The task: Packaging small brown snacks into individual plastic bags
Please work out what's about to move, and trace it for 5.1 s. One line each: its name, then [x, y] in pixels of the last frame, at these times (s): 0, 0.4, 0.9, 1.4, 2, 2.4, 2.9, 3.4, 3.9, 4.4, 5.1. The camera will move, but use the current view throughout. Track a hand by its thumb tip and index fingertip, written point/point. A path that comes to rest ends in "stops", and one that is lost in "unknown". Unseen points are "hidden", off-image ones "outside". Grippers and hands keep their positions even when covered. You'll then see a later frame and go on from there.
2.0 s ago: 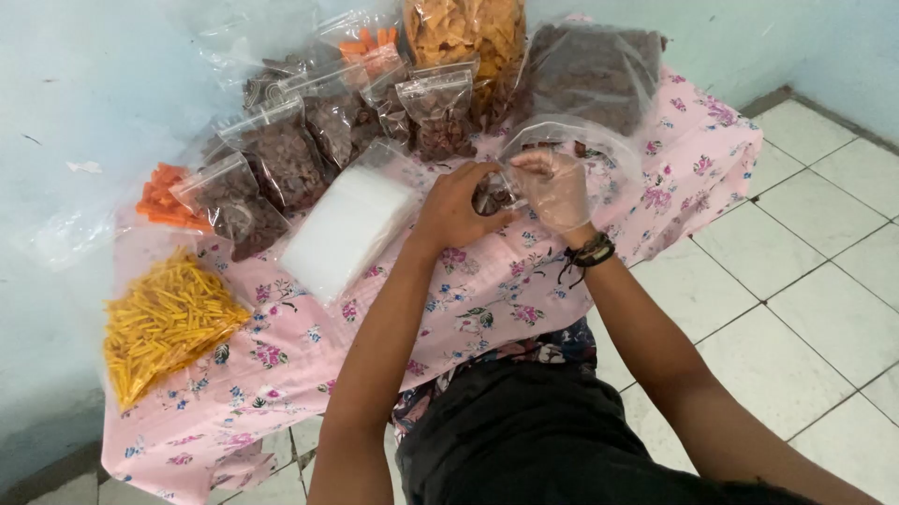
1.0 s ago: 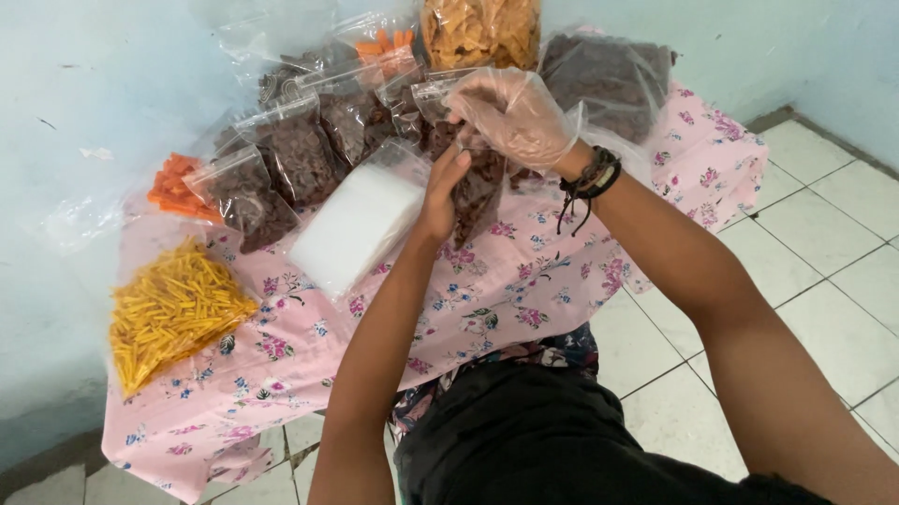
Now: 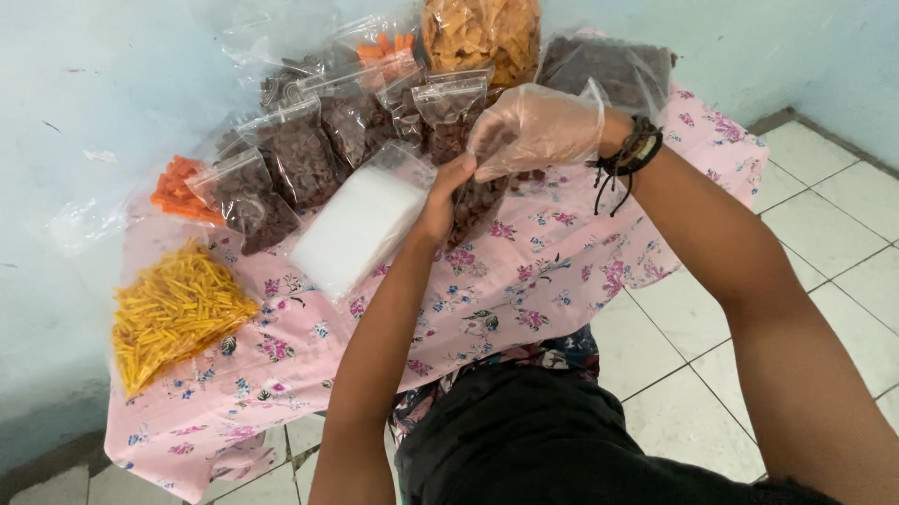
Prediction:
small clear zip bag of brown snacks: [478, 196] [480, 198] [490, 199] [487, 195] [487, 192] [484, 182] [488, 185] [490, 186] [490, 186] [491, 188] [506, 177]
left hand: [472, 161]/[506, 151] [472, 155]/[509, 150] [508, 196]/[495, 152] [507, 189]/[468, 143] [508, 183]/[502, 162] [506, 178]/[495, 144] [509, 192]/[500, 148] [512, 189]/[504, 149] [514, 193]/[506, 153] [508, 182]/[500, 167] [532, 218]/[500, 132]
right hand: [479, 178]/[476, 169] [493, 180]/[491, 175] [500, 148]/[499, 154] [507, 159]/[501, 157] [514, 159]/[487, 140] [550, 102]/[513, 124] [528, 164]/[515, 169] [524, 170]/[515, 160] [525, 180]/[532, 177] [513, 184]/[516, 177] [522, 148]/[537, 154]

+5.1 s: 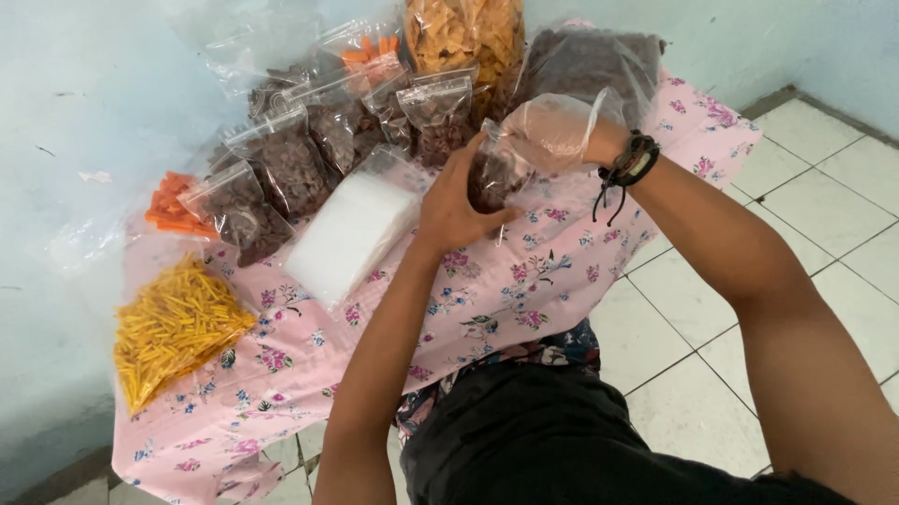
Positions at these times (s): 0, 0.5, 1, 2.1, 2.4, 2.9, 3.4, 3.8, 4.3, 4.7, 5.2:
small clear zip bag of brown snacks: [493, 177] [488, 169] [489, 178] [493, 192] [499, 197] [496, 194] [490, 182] [493, 186] stops
left hand: [520, 217]/[484, 133] [494, 212]/[478, 141] [522, 207]/[485, 132] [519, 221]/[503, 154] [522, 232]/[513, 165] [519, 223]/[506, 162] [519, 209]/[504, 155] stops
right hand: [508, 146]/[523, 151] [501, 134]/[522, 152] [501, 172]/[491, 174] [509, 194]/[524, 186] [508, 172]/[519, 170] [513, 171]/[515, 162] [517, 169]/[521, 158] [522, 165]/[517, 156] [511, 176]/[510, 167] stops

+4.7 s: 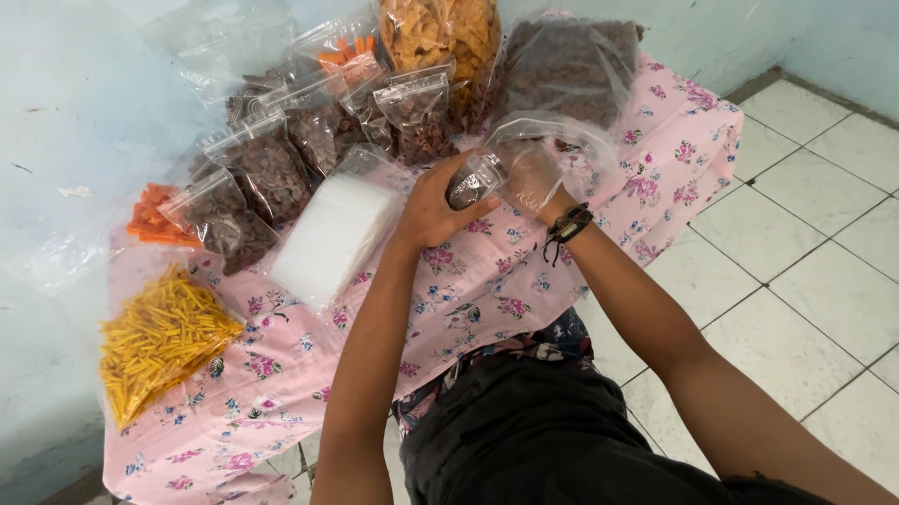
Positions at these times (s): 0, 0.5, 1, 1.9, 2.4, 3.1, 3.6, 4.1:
right hand: [486, 173]/[488, 160] [492, 172]/[488, 158] [493, 170]/[493, 162] [498, 172]/[495, 159] [497, 167]/[492, 164] [504, 172]/[498, 161] [507, 171]/[501, 162] [503, 171]/[512, 164]

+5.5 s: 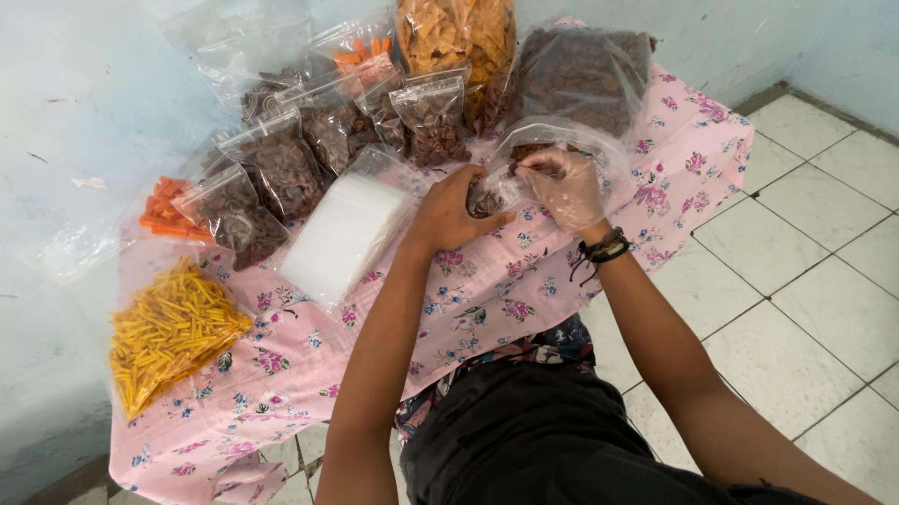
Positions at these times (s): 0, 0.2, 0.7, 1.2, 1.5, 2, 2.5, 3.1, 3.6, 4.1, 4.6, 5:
right hand: [512, 176]/[515, 164] [508, 184]/[511, 166] [518, 181]/[509, 169] [519, 193]/[510, 177] [515, 193]/[509, 174] [508, 184]/[513, 150] [511, 175]/[511, 169] [508, 175]/[506, 163] [508, 176]/[504, 164] [513, 174]/[511, 163] [507, 175]/[509, 166] [503, 180]/[510, 167]

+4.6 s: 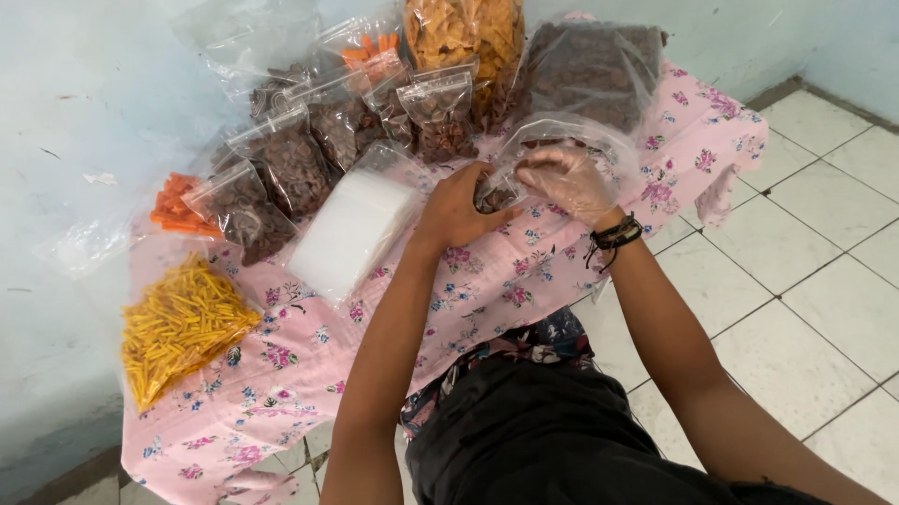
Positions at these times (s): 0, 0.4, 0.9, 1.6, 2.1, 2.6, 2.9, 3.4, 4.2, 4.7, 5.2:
small clear zip bag of brown snacks: [497, 191] [497, 191] [499, 191] [498, 193] [497, 193] [498, 192] [498, 192] [500, 190] [498, 190] [481, 166] [514, 181]
left hand: [519, 214]/[495, 173] [518, 214]/[495, 173] [519, 214]/[496, 175] [519, 216]/[496, 173] [520, 215]/[495, 172] [522, 213]/[495, 171] [522, 218]/[497, 168] [521, 216]/[497, 166] [520, 214]/[497, 164] [506, 186]/[481, 142] [535, 204]/[517, 150]
right hand: [516, 171]/[519, 162] [513, 176]/[519, 163] [518, 186]/[522, 163] [515, 186]/[512, 173] [521, 177]/[516, 181] [532, 170]/[518, 175] [534, 166]/[521, 168] [529, 172]/[543, 139] [528, 170]/[522, 157] [520, 170]/[525, 158] [522, 84]/[559, 53]

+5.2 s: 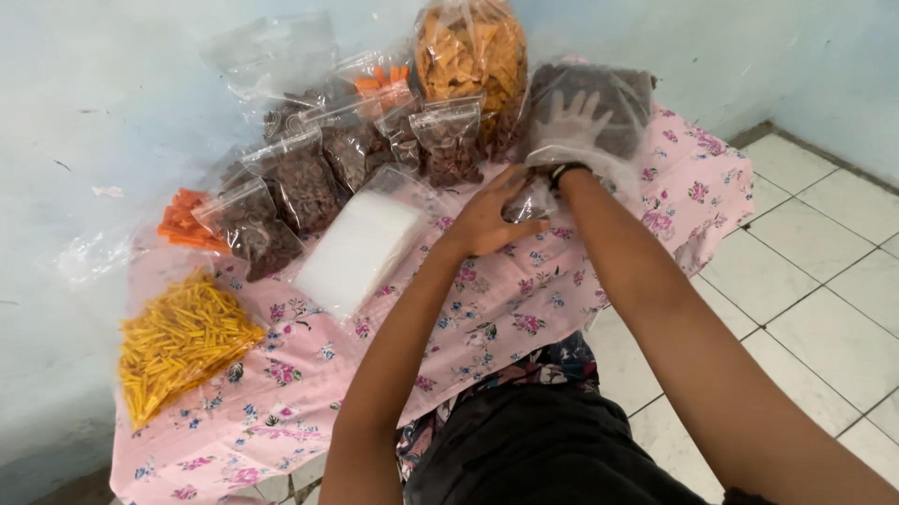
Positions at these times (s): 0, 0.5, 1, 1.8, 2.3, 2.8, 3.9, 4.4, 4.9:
small clear zip bag of brown snacks: [525, 203] [522, 188] [519, 186] [527, 194] [534, 199] [539, 178] [511, 224] [509, 223] [472, 209]
left hand: [548, 226]/[527, 175] [548, 210]/[531, 153] [543, 210]/[526, 153] [552, 221]/[535, 164] [561, 221]/[542, 167] [560, 207]/[543, 152] [522, 253]/[531, 188] [520, 245]/[521, 188] [481, 200]/[469, 163]
right hand: [528, 116]/[562, 89] [529, 117]/[559, 98] [575, 155]/[598, 132] [595, 231]/[606, 202] [557, 165]/[565, 133] [556, 176]/[559, 143] [520, 204]/[528, 191] [526, 201]/[531, 194] [531, 203]/[538, 195]

